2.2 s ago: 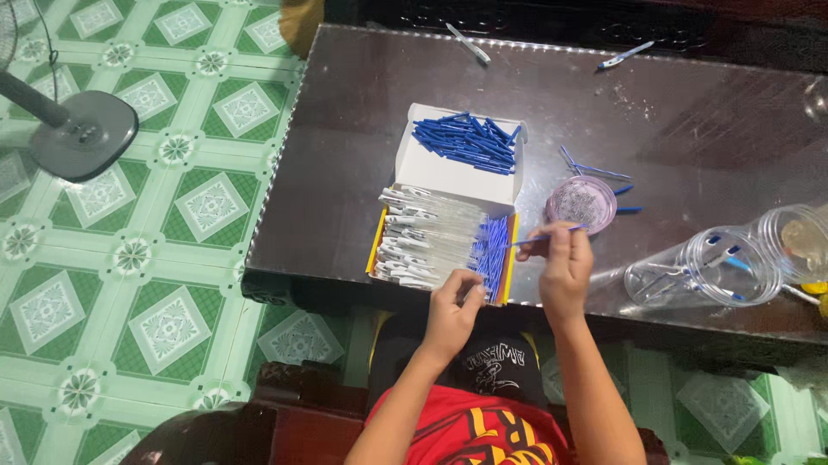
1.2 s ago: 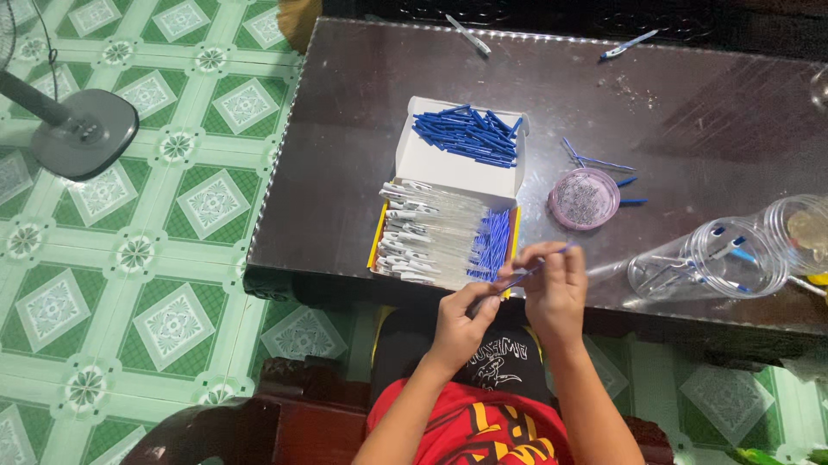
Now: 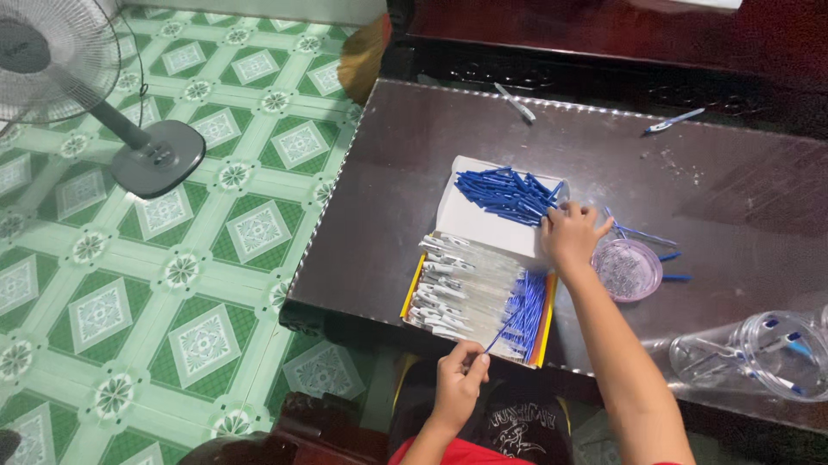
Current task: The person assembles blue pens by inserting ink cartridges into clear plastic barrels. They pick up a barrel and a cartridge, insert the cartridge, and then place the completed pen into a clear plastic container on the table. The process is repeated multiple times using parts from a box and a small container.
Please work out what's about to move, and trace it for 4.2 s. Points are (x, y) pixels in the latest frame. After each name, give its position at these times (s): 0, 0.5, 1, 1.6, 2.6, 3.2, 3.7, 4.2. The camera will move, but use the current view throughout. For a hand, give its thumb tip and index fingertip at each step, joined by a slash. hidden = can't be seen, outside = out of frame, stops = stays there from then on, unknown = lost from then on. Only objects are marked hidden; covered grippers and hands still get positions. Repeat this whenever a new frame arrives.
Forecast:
clear pen barrel with white clip: (467, 364) (471, 368) hidden hidden (494, 394) (494, 399) hidden hidden
thin blue ink cartridge: (499, 333) (505, 341) (512, 342) (544, 356) (544, 377) (538, 384) (551, 401) hidden
dark blue pen plunger tube: hidden (534, 330) (518, 366) (581, 361) (610, 369) (587, 372) (600, 388) hidden
left hand: (486, 356)/(486, 361) (491, 361)/(490, 365) (506, 358)/(504, 360) (525, 377)/(521, 383) (512, 387)/(513, 389) (512, 395)/(510, 401) (527, 410)/(523, 418) (520, 395)/(508, 391)
right hand: (545, 218)/(546, 218) (531, 350)/(518, 333) (533, 394)/(514, 374) (572, 357)/(558, 355) (592, 363)/(584, 368) (567, 374)/(579, 370) (579, 396)/(602, 380) (514, 412)/(515, 378)

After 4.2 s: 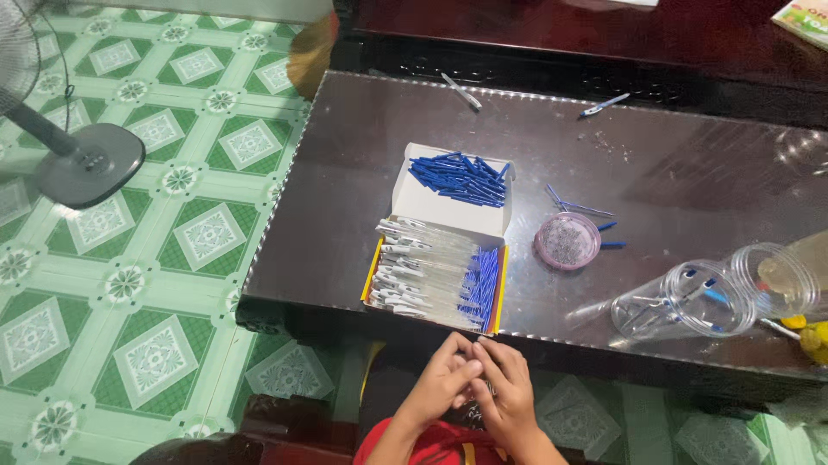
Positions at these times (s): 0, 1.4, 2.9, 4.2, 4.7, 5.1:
clear pen barrel with white clip: hidden (470, 358) (469, 370) (489, 295) (497, 305) (495, 308)
left hand: (481, 364)/(470, 362) (440, 331)/(426, 353) (454, 328)/(460, 339) (396, 291)/(394, 282) (401, 304)/(398, 291) (400, 309)/(389, 290)
right hand: (476, 379)/(475, 348) (491, 374)/(492, 356) (481, 386)/(459, 380) (555, 313)/(554, 286) (565, 324)/(562, 298) (567, 327)/(569, 299)

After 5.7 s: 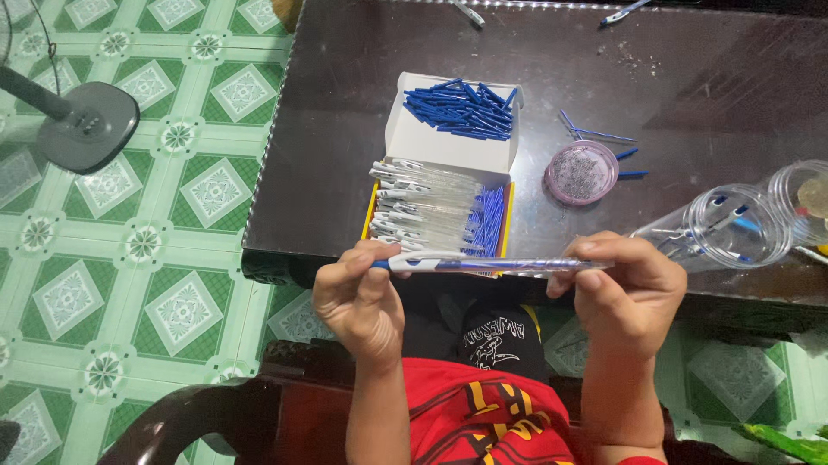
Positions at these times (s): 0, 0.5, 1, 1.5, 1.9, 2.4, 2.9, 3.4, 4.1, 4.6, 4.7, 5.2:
clear pen barrel with white clip: (494, 264) (509, 276) (541, 300) (546, 324) (565, 326) (562, 330) (553, 324) (546, 317) (590, 324) (747, 257) (778, 243) (740, 243)
thin blue ink cartridge: (533, 265) (538, 277) (580, 300) (591, 329) (612, 336) (607, 337) (598, 328) (589, 319) hidden hidden hidden hidden
dark blue pen plunger tube: (417, 264) (443, 283) (462, 295) (482, 307) (498, 317) (495, 325) (487, 320) (480, 315) hidden hidden hidden hidden
left hand: (379, 272)/(367, 267) (390, 291)/(385, 287) (429, 308)/(416, 314) (416, 303)/(404, 335) (432, 293)/(421, 325) (434, 310)/(432, 321) (430, 320)/(430, 321) (433, 320)/(427, 311) (546, 307)/(540, 283) (476, 246)/(467, 235) (481, 243)/(475, 234) (422, 212)/(421, 198)
right hand: (585, 277)/(585, 258) (596, 284)/(597, 258) (641, 305)/(651, 283) (655, 343)/(661, 319) (673, 347)/(663, 322) (682, 358)/(642, 338) (661, 341)/(628, 342) (657, 323)/(620, 333) (618, 321)/(637, 316) unknown

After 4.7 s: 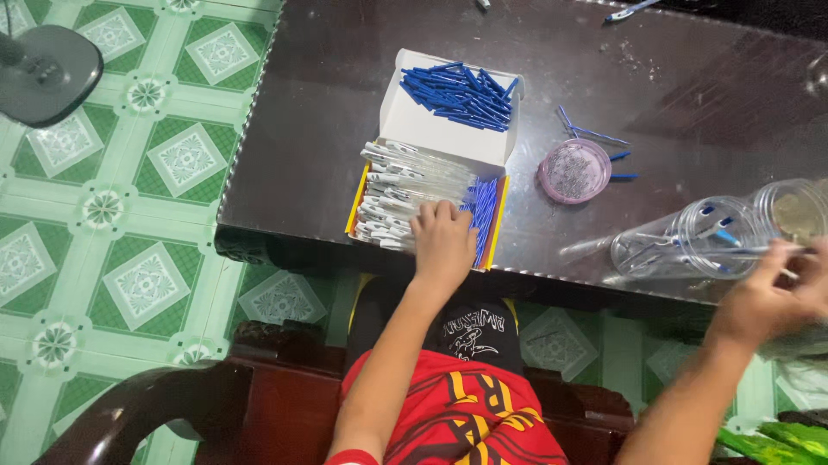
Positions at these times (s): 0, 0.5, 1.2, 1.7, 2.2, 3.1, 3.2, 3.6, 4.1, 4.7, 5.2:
clear pen barrel with white clip: (750, 252) (715, 251) (667, 249) stops
clear pen barrel with white clip: hidden hidden (407, 195) (448, 236) (444, 246) (437, 244) (435, 243) (439, 246) stops
left hand: (469, 233)/(464, 224) (412, 197)/(411, 183) (412, 195)/(392, 171) (441, 226)/(431, 212) (442, 230)/(434, 217) (433, 227)/(426, 215) (432, 227)/(426, 214) (436, 228)/(430, 216) stops
right hand: (774, 241)/(786, 246) (652, 245)/(650, 240) (570, 184)/(577, 175) (541, 222)/(565, 220) (547, 217)/(564, 220) (587, 182)/(597, 178) (587, 187)/(595, 185) (587, 190)/(592, 191) (589, 184)/(598, 180) (593, 180)/(598, 181) (602, 175)/(607, 173)

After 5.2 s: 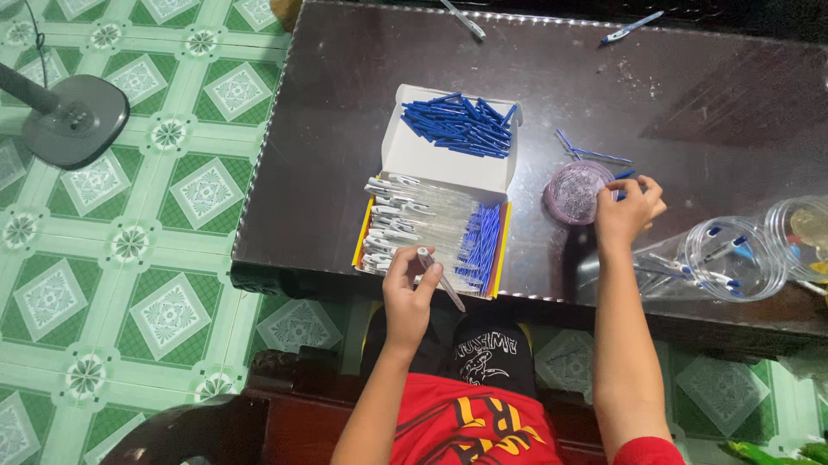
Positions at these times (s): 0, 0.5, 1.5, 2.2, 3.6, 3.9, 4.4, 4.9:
clear pen barrel with white clip: (442, 280) (491, 305) (478, 311) (444, 299) (461, 311) (461, 309) (465, 307) (442, 297)
thin blue ink cartridge: hidden hidden hidden hidden (532, 266) (527, 270) (500, 269) (471, 269)
left hand: (439, 263)/(433, 251) (499, 312)/(507, 285) (485, 317)/(500, 298) (451, 298)/(454, 282) (470, 309)/(479, 296) (470, 306)/(478, 295) (479, 308)/(479, 293) (455, 290)/(458, 291)
right hand: (606, 193)/(611, 191) (514, 295)/(508, 294) (513, 299)/(510, 302) (484, 256)/(496, 248) (511, 274)/(510, 271) (499, 284)/(498, 283) (478, 295)/(479, 296) (482, 168)/(479, 157)

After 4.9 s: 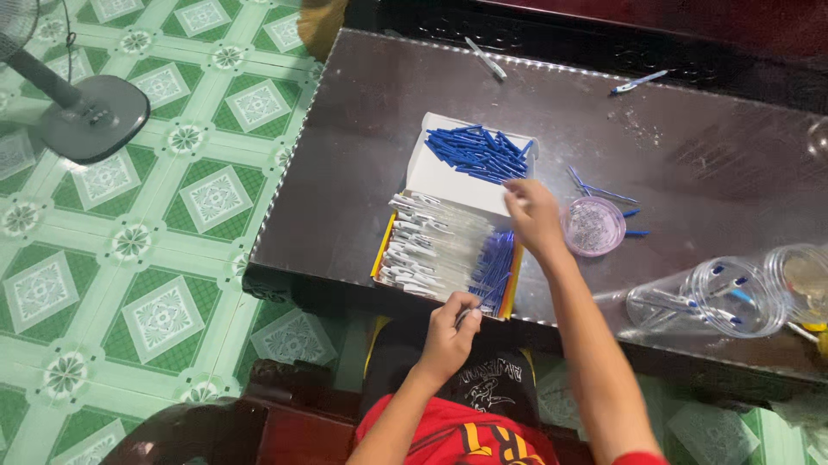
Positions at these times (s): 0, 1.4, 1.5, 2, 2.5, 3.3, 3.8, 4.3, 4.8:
clear pen barrel with white clip: (462, 316) (463, 313) (466, 316) (474, 331) (474, 333) (484, 329) (483, 325) (483, 334) (503, 329)
thin blue ink cartridge: (492, 291) (490, 290) (495, 295) (523, 296) (521, 300) hidden hidden hidden hidden
dark blue pen plunger tube: hidden (562, 270) (566, 266) (581, 264) (576, 267) (522, 297) hidden hidden hidden
left hand: (475, 310)/(477, 312) (477, 307)/(485, 307) (483, 310)/(491, 309) (494, 319)/(502, 314) (496, 321)/(502, 316) (497, 319)/(500, 314) (496, 324)/(497, 318) (491, 332)/(498, 332) (508, 336)/(507, 316)
right hand: (504, 196)/(502, 186) (557, 278)/(547, 266) (562, 270)/(551, 260) (572, 267)/(574, 261) (571, 264)/(570, 264) (509, 298)/(538, 278) (501, 311)/(504, 303) (503, 324)/(509, 330) (523, 324)/(533, 319)

